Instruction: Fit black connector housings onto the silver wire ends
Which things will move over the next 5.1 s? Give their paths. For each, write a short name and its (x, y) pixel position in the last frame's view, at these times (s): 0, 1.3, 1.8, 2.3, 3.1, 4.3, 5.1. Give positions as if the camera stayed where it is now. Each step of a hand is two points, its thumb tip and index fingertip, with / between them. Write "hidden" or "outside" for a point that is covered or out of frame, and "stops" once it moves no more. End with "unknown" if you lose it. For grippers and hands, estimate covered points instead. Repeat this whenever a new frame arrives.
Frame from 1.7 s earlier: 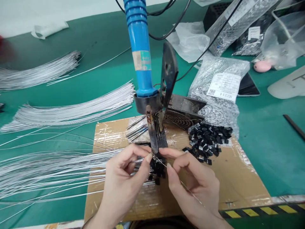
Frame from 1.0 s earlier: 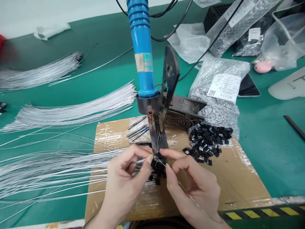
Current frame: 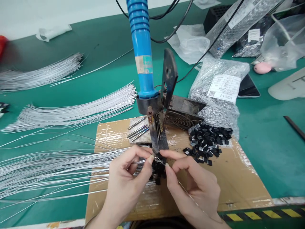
thin solder wire: (183, 188) (179, 188) (178, 187) (177, 186) (176, 185) (210, 159) (208, 162)
left hand: (153, 157)/(155, 163) (153, 158)/(154, 165) (152, 158)/(155, 164) (152, 159)/(155, 166) (151, 160)/(154, 166) (106, 120)/(110, 119) (109, 117)/(107, 109)
right hand: (168, 169)/(172, 178) (168, 169)/(168, 177) (168, 168)/(166, 176) (167, 166)/(166, 175) (167, 165)/(164, 172) (223, 160)/(198, 152) (210, 156)/(195, 157)

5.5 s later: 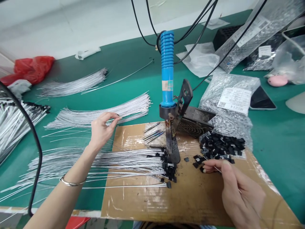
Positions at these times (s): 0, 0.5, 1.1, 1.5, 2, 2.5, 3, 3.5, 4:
thin solder wire: (220, 170) (220, 179) (199, 201) (195, 198) (196, 192) (202, 194) (202, 193) (206, 190) (205, 190)
pair of silver-white wires: (90, 128) (62, 142) (94, 166) (99, 170) (115, 174) (119, 172) stops
left hand: (120, 118)/(119, 120) (112, 149)/(109, 153) (133, 177)/(130, 187) (142, 178)/(142, 183) (166, 178)/(165, 190) (166, 172)/(164, 181) (167, 172)/(165, 183) (168, 175)/(165, 187) (167, 173)/(165, 184)
right hand: (221, 163)/(206, 164) (224, 174)/(207, 179) (171, 187)/(179, 204) (174, 189)/(181, 207) (179, 178)/(178, 194) (176, 175)/(168, 173) (172, 174)/(168, 174) (173, 176)/(172, 182) (175, 174)/(171, 181)

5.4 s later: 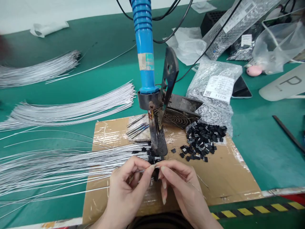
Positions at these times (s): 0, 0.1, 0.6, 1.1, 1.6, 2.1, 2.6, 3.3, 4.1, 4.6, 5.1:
thin solder wire: (190, 184) (190, 184) (190, 185) (191, 184) (194, 181) (193, 182) (189, 185) (195, 186) (198, 183) (193, 186) (191, 185)
small black connector housing: (173, 151) (173, 151) (173, 151) (173, 151) (173, 151) (173, 151) (173, 151) (174, 152) (163, 163) (159, 167) (159, 165)
left hand: (151, 166)/(152, 175) (151, 166)/(151, 175) (152, 168)/(152, 177) (152, 169)/(153, 178) (153, 170)/(154, 181) (153, 169)/(153, 176) (152, 168)/(154, 174) (152, 167)/(154, 170) (155, 167)/(155, 173) (157, 166)/(157, 176) (157, 164)/(157, 173)
right hand: (163, 168)/(156, 166) (160, 170)/(155, 170) (160, 170)/(156, 173) (161, 169)/(158, 174) (162, 170)/(160, 177) (162, 167)/(159, 175) (161, 168)/(156, 169) (176, 151)/(175, 152) (167, 163)/(163, 162) (163, 165)/(157, 162) (165, 165)/(158, 160)

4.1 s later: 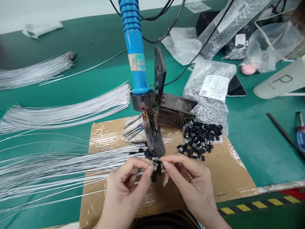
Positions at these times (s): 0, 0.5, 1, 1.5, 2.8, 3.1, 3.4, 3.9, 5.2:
thin solder wire: (194, 183) (189, 186) (188, 186) (177, 166) (178, 177) (178, 178) (177, 179) (176, 181) (173, 183)
pair of silver-white wires: (93, 180) (94, 180) (94, 180) (95, 167) (93, 160) (92, 161) (92, 161) (92, 163) (91, 165)
small black connector housing: (160, 163) (156, 168) (156, 166) (153, 157) (151, 153) stops
left hand: (152, 168)/(152, 174) (154, 167)/(154, 177) (154, 165)/(153, 174) (150, 157)/(150, 164) (147, 153)/(148, 157) stops
right hand: (164, 164)/(160, 163) (159, 166)/(153, 163) (162, 165)/(155, 161) (180, 161)/(175, 167) (164, 163)/(167, 173) (164, 164)/(168, 174) (163, 166)/(166, 173) (164, 165)/(166, 174) (165, 164)/(163, 172)

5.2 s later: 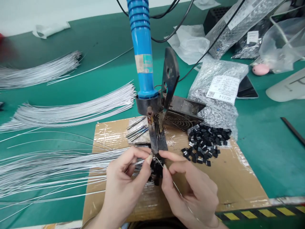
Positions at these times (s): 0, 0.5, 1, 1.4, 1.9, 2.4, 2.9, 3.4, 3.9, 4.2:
thin solder wire: (178, 190) (177, 190) (176, 189) (175, 189) (174, 189) (173, 189) (173, 188) (173, 187) (173, 187) (191, 179)
left hand: (151, 157)/(153, 162) (149, 159)/(151, 164) (151, 158)/(153, 163) (150, 159)/(152, 164) (150, 160)/(152, 165) (150, 161)/(153, 165) (150, 160)/(153, 165) (150, 159)/(154, 165) (149, 161)/(152, 167) (147, 161)/(150, 168)
right hand: (169, 168)/(168, 177) (169, 169)/(167, 178) (168, 168)/(166, 176) (168, 168)/(165, 176) (166, 168)/(164, 175) (165, 166)/(163, 175) (165, 166)/(164, 175) (165, 166)/(164, 173) (165, 166)/(163, 173) (178, 160)/(177, 165)

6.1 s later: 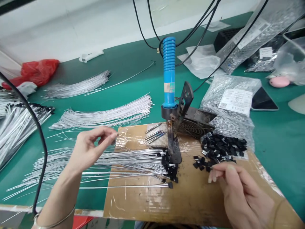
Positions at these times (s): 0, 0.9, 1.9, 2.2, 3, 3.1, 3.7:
thin solder wire: (224, 175) (195, 197) (200, 188) (201, 190) (204, 187) stops
pair of silver-white wires: (72, 136) (107, 155) (119, 158) (120, 157) stops
left hand: (117, 136)/(115, 141) (137, 174)/(133, 186) (164, 170)/(161, 180) (165, 169)/(163, 179) (167, 172)/(166, 182) stops
right hand: (223, 167)/(214, 169) (172, 184)/(177, 198) (186, 170)/(174, 175) (176, 172)/(169, 171) (175, 173)/(172, 179) stops

